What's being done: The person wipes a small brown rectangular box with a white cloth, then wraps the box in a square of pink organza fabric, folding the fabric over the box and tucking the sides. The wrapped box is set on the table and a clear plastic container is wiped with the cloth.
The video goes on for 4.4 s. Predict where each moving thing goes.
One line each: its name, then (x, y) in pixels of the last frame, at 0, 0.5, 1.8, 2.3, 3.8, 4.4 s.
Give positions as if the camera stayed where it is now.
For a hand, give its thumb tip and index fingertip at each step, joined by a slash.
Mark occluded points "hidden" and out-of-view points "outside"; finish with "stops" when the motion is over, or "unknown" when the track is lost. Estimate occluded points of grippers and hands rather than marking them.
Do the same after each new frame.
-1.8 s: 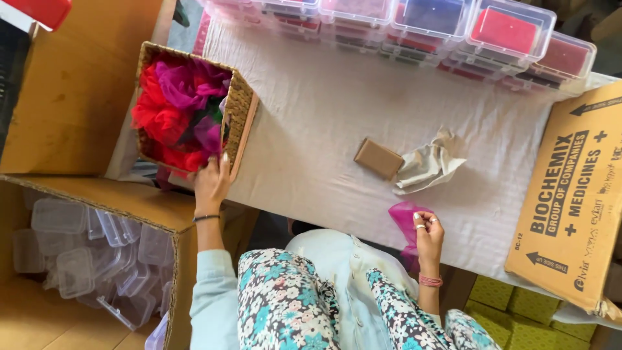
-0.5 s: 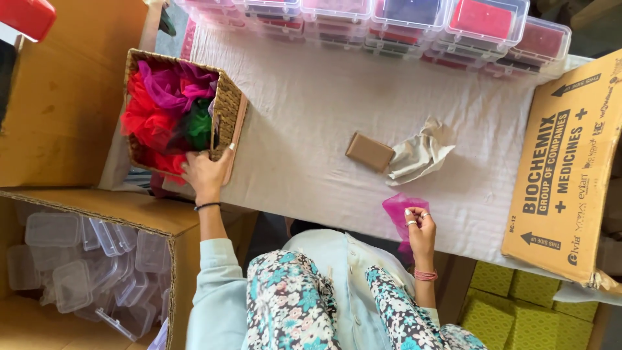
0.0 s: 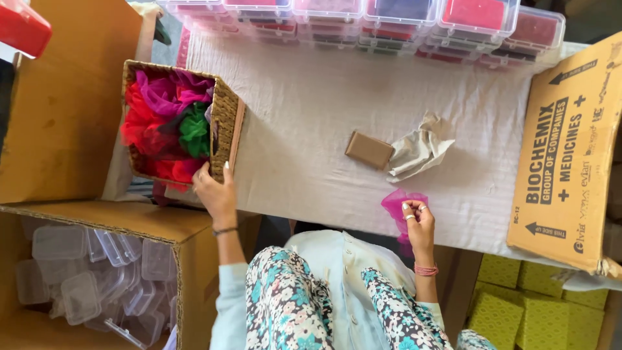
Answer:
pink organza square: (400, 209) (363, 198) (327, 157) (326, 157) (341, 114) (338, 125)
left hand: (233, 165)/(218, 168) (338, 197)/(332, 169) (314, 174)/(300, 168) (320, 172)/(314, 147) (319, 145)/(313, 136) (308, 152)/(311, 143)
right hand: (405, 205)/(404, 205) (404, 175)/(392, 173) (371, 165)/(369, 162) (360, 170)/(357, 169) (373, 144)/(378, 141) (331, 141)/(330, 126)

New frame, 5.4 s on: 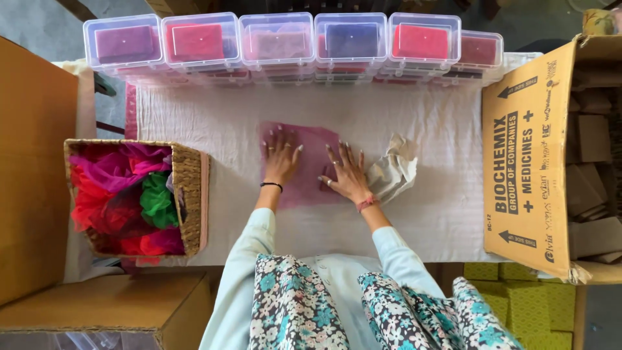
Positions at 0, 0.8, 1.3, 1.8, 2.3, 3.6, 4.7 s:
small brown rectangular box: (333, 177) (344, 184) (345, 186) (345, 187) (346, 187) (346, 186) (370, 173)
left hand: (302, 149)/(293, 131) (308, 182)/(288, 161) (306, 185)/(290, 165) (306, 186)/(290, 166) (306, 185)/(291, 166) (305, 187)/(291, 168) (284, 173)/(260, 169)
right hand: (320, 179)/(329, 144) (347, 196)/(348, 166) (346, 197)/(347, 168) (346, 198)/(346, 169) (346, 197)/(346, 168) (346, 199)/(346, 170) (371, 185)/(364, 170)

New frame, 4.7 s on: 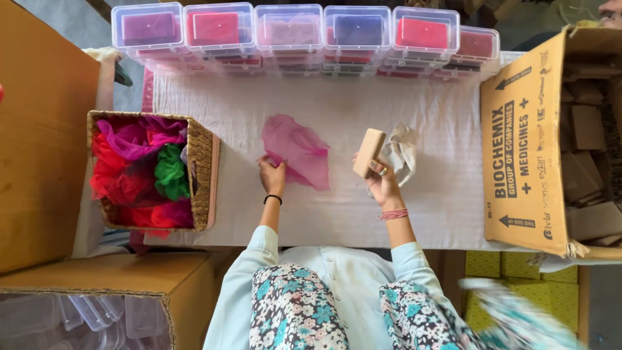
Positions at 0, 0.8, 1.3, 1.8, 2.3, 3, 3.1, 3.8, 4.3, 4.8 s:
pink organza square: (295, 151) (294, 179) (294, 182) (306, 179) (326, 168) (326, 168) (325, 168) (330, 168) (331, 172) (330, 167)
small brown rectangular box: (369, 153) (295, 179) (299, 182) (299, 177) (299, 177) (327, 167) (326, 167) (327, 162) stops
left hand: (286, 159)/(263, 156) (287, 205)/(277, 199) (275, 206)/(259, 198) (283, 142)/(279, 142) (300, 119)/(294, 112) (299, 201)/(289, 183) (297, 203)/(288, 184) (297, 194)/(281, 177) (308, 152)/(282, 133) (305, 156)/(298, 150)
right hand: (370, 164)/(363, 153) (303, 193)/(301, 165) (304, 184)/(307, 155) (336, 172)/(340, 172) (361, 167)/(367, 160) (327, 181)/(328, 151) (329, 182)/(327, 152) (334, 150)/(338, 131) (342, 149)/(345, 140) (355, 154)/(354, 144)

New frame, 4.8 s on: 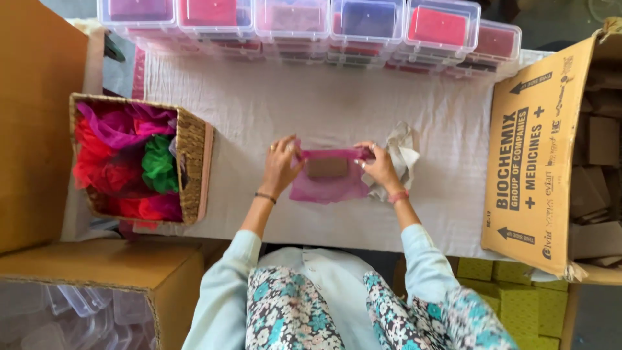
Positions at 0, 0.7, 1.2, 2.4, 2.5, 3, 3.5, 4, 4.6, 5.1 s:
pink organza square: (328, 173) (320, 175) (315, 176) (326, 167) (326, 166) (322, 156) (317, 160) (317, 159) (318, 156) (314, 151)
left hand: (304, 159)/(297, 154) (296, 171)/(289, 163) (299, 165)/(286, 158) (314, 186)/(314, 168) (313, 177)/(317, 159) (308, 202)/(305, 185) (296, 190)/(294, 186) (297, 172)/(294, 172) (294, 155)/(288, 151) (334, 182)/(329, 150)
right hand: (356, 161)/(356, 151) (330, 182)/(334, 159) (331, 181)/(324, 156) (356, 141)/(362, 132) (350, 157)/(350, 152) (332, 209)/(337, 194) (343, 188)/(345, 185) (346, 193)/(347, 184) (358, 157)/(357, 152) (352, 161)/(354, 155)

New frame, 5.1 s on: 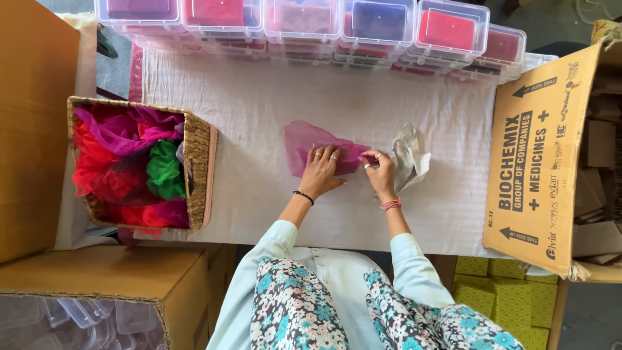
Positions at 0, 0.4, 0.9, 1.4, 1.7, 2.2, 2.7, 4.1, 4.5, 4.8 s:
pink organza square: (323, 150) (321, 151) (324, 148) (329, 162) (329, 161) (332, 162) (334, 166) (333, 164) (330, 156) (328, 160)
left hand: (343, 181)/(338, 148) (345, 174)/(342, 149) (334, 158)/(334, 149) (319, 154)/(315, 154) (316, 152)/(310, 147) (344, 193)/(346, 165) (337, 194)/(346, 162) (340, 190)/(339, 158) stops
right hand: (360, 159)/(363, 153) (358, 151)/(360, 148) (352, 142)/(354, 142) (355, 160)/(360, 158) (357, 162)/(363, 158) (376, 164)/(380, 163) (332, 198)/(332, 194) (355, 137)/(352, 138) (356, 135)/(354, 132) (359, 154)/(370, 144)

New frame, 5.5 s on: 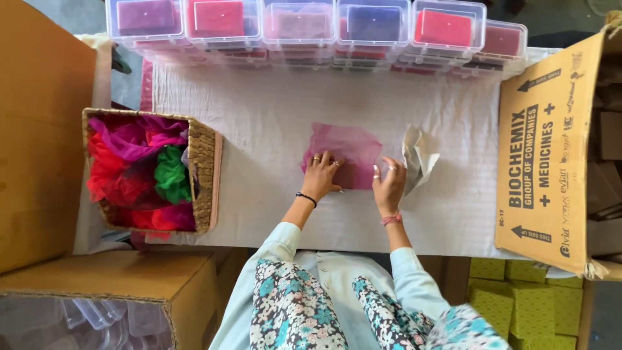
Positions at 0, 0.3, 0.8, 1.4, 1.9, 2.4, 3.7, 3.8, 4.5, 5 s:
pink organza square: (342, 157) (338, 157) (339, 157) (334, 169) (333, 172) (333, 175) stops
left hand: (339, 191)/(344, 160) (334, 181)/(342, 160) (325, 191)/(331, 159) (315, 189)/(313, 157) (305, 169)/(294, 154) (327, 161)/(331, 158) (329, 191)/(337, 171) (329, 191)/(337, 170) (330, 192)/(338, 172) (328, 194)/(330, 165)
right hand: (374, 169)/(379, 163) (338, 186)/(338, 168) (340, 190)/(342, 160) (340, 193)/(342, 161) (340, 193)/(342, 162) (338, 195)/(340, 165) (343, 201)/(354, 185) (343, 199)/(352, 185) (342, 187)/(342, 184) (334, 197)/(337, 173)

